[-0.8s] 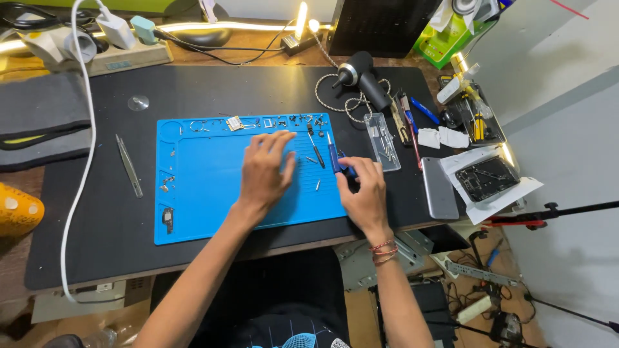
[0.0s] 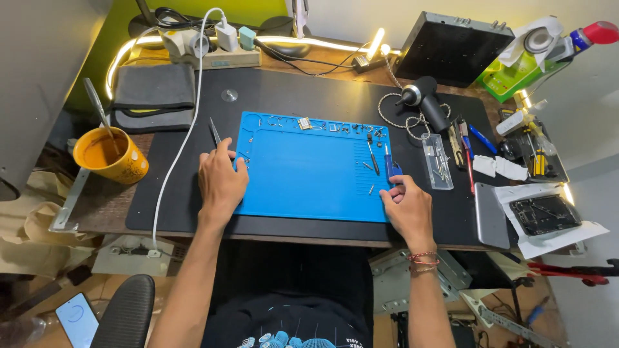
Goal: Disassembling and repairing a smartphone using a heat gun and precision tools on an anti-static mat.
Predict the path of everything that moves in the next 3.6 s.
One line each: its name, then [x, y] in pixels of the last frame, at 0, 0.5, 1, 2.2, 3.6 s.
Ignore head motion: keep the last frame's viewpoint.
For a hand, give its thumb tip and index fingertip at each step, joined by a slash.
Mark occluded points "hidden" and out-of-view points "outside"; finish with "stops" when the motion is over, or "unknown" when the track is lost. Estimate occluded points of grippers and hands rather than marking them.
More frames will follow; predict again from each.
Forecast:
blue silicone repair mat: [311, 167] [325, 168] stops
thin black screwdriver: [373, 159] [373, 159] [373, 159] [373, 159] [391, 168]
left hand: [239, 161]/[231, 142] [243, 157]/[248, 148] [219, 143]/[208, 132] [425, 168]/[441, 165] [390, 161]/[396, 159]
right hand: [382, 193]/[390, 182] [380, 190]/[386, 182] [288, 178]/[291, 164] [459, 164]/[468, 159] [453, 165]/[457, 158]

